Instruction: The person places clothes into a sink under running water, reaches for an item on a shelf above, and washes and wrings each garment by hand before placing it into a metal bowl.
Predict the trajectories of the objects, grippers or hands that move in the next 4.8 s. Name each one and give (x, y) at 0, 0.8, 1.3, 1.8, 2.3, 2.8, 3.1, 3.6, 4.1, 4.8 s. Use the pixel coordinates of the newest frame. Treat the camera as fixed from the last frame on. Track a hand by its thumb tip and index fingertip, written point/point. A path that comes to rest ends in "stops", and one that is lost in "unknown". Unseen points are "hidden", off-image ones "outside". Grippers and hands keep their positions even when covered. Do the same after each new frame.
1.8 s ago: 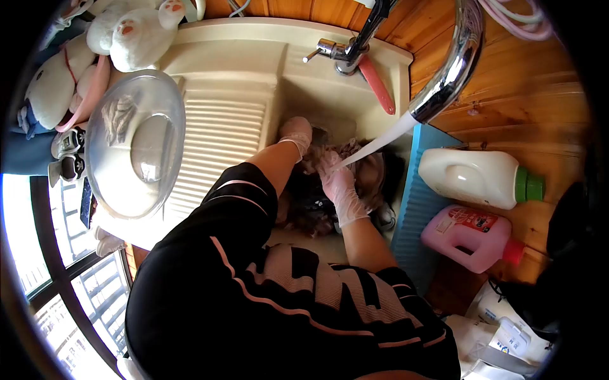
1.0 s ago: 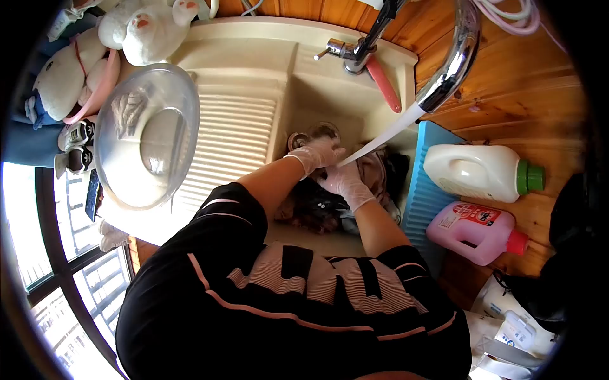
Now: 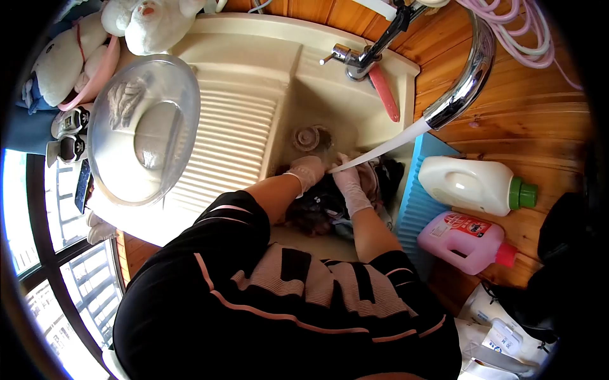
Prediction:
round sink drain stopper: (306, 139) (313, 139) stops
pile of wet clothes: (341, 198) (341, 199) (340, 200) (340, 199) (339, 200) (341, 195) (342, 198) (340, 200) (341, 203) (325, 209)
left hand: (323, 170)/(317, 168) (335, 162)/(325, 142) (330, 163)/(324, 153) (320, 153)/(314, 147) (322, 153)/(316, 147) (331, 158)/(324, 145) (333, 165)/(326, 149) (331, 169)/(318, 144) (332, 169)/(322, 163) (262, 165)/(257, 136)
right hand: (333, 163)/(337, 153) (333, 165)/(334, 162) (333, 166)/(335, 164) (333, 165)/(336, 165) (333, 165)/(336, 164) (333, 164)/(335, 160) (332, 165)/(335, 162) (327, 174)/(331, 172) (319, 186)/(327, 170) (339, 158)/(345, 155)

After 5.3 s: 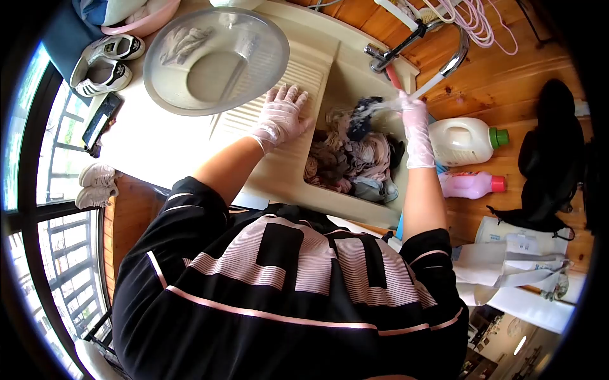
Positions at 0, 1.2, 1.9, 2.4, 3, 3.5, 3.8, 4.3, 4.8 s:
light gray garment: (383, 107) (377, 106) (411, 108) (397, 98) (387, 110) (388, 95) (392, 105) (391, 106) (384, 105)
dark navy patterned garment: (362, 117) (342, 110) stops
left hand: (308, 118)/(304, 91) (315, 113)/(307, 93) (365, 96)/(365, 92) (397, 89)/(406, 71) (379, 89)/(392, 100) (396, 93)/(400, 98) (402, 92)/(396, 91) (410, 80)/(417, 77) (386, 90)/(395, 100)
right hand: (399, 92)/(395, 101) (415, 80)/(413, 87) (450, 97)/(452, 86) (394, 121)/(401, 104) (394, 113)/(397, 102) (401, 85)/(394, 90) (402, 103)/(397, 106) (381, 113)/(386, 105) (385, 105)/(388, 95)

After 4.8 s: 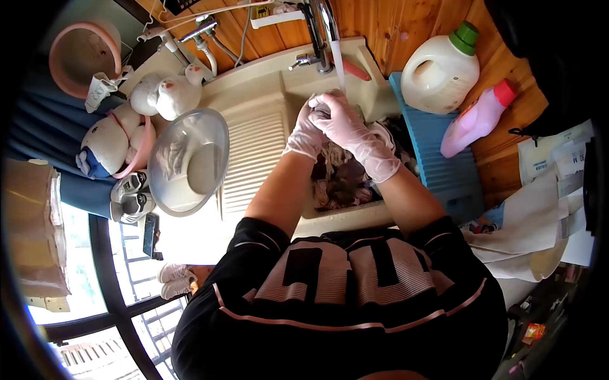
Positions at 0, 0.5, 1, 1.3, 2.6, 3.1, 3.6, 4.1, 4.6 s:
light gray garment: (322, 110) (339, 115) (314, 104) (318, 121) (322, 106) (317, 105) (314, 109) (315, 105) (314, 112)
left hand: (318, 93)/(334, 95) (344, 126)/(337, 110) (290, 94)/(291, 95) (283, 105)/(284, 100) (317, 90)/(330, 89) (317, 88)/(328, 91) (326, 112)/(327, 104) (304, 88)/(327, 86) (329, 100)/(335, 95)
right hand: (314, 113)/(313, 101) (332, 82)/(339, 90) (340, 108)/(343, 98) (343, 106)/(345, 92) (312, 93)/(322, 85) (312, 91)/(318, 93) (306, 94)/(316, 91) (312, 102)/(312, 87) (297, 96)/(308, 94)

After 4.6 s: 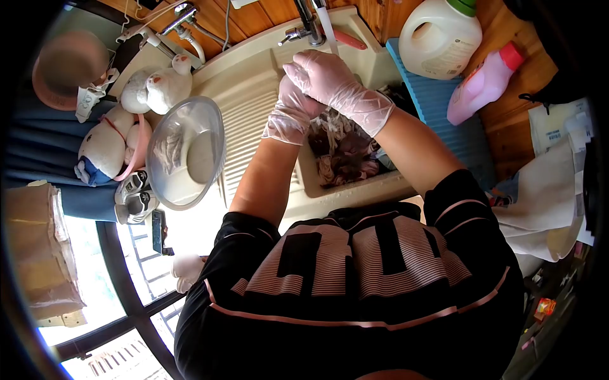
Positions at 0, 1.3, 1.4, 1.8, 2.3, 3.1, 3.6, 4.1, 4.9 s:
light gray garment: (304, 84) (188, 162) stops
dusty pink underwear: hidden (371, 105) (369, 102) (329, 79) (325, 91) (337, 91) (340, 73) (313, 74) (314, 97)
left hand: (323, 71)/(329, 65) (237, 96)/(232, 90) (277, 105)/(277, 96) (328, 94)/(316, 80) (312, 68)/(320, 76) (314, 70)/(301, 64) (310, 71)/(308, 75) (261, 44)/(264, 48) (297, 57)/(308, 58)
right hand: (287, 70)/(299, 67) (371, 118)/(370, 111) (364, 114)/(367, 111) (332, 68)/(326, 70) (333, 84)/(333, 74) (314, 46)/(314, 48) (362, 35)/(355, 28) (353, 39)/(353, 38) (325, 97)/(334, 87)

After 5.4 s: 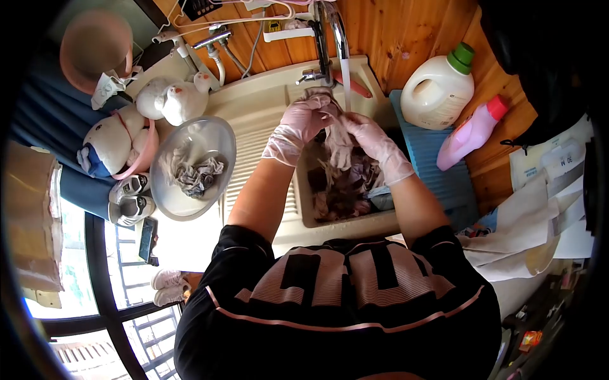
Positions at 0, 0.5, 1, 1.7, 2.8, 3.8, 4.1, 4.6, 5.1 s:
dusty pink underwear: (332, 125) (336, 124) (333, 121) (344, 125) (336, 127) (333, 119) (333, 121) (325, 139) (176, 152)
left hand: (320, 100)/(324, 93) (315, 112)/(312, 111) (284, 124)/(286, 119) (296, 125)/(296, 122) (323, 108)/(321, 102) (358, 122)/(352, 109) (333, 109)/(340, 112) (308, 113)/(329, 116) (171, 143)/(168, 134)
right hand: (341, 117)/(335, 118) (362, 90)/(359, 91) (380, 93)/(387, 88) (400, 88)/(397, 89) (360, 98)/(358, 96) (314, 123)/(323, 115) (320, 114)/(328, 114) (321, 114)/(320, 117) (356, 174)/(359, 166)

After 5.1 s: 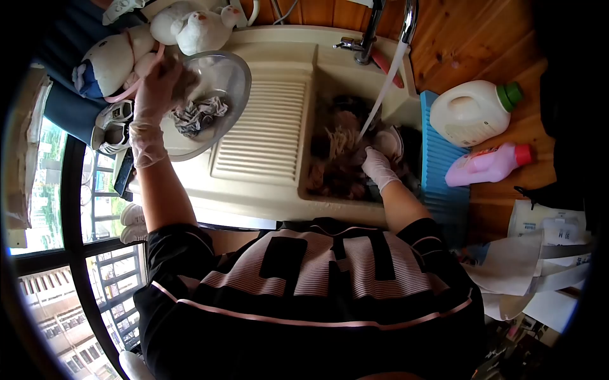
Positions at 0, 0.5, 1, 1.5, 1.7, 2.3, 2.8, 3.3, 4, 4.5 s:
dusty pink underwear: (181, 82) (190, 121) stops
lavender garment: (364, 152) (364, 111) (379, 114) (359, 102) (364, 110) (358, 111) (361, 116) (354, 107) (358, 114) (343, 122)
left hand: (178, 72)/(178, 61) (320, 99)/(318, 92) (363, 111)/(357, 103) (375, 98)/(380, 75) (365, 113)/(359, 101) (316, 108)/(314, 96) (377, 74)/(378, 72) (337, 99)/(357, 100) (365, 113)/(366, 112) (351, 99)/(354, 104)
right hand: (361, 157)/(366, 150) (380, 90)/(380, 89) (388, 67)/(391, 71) (382, 67)/(377, 65) (385, 81)/(387, 79) (399, 101)/(400, 98) (367, 92)/(368, 71) (362, 97)/(368, 85) (348, 110)/(354, 109) (339, 110)/(350, 112)

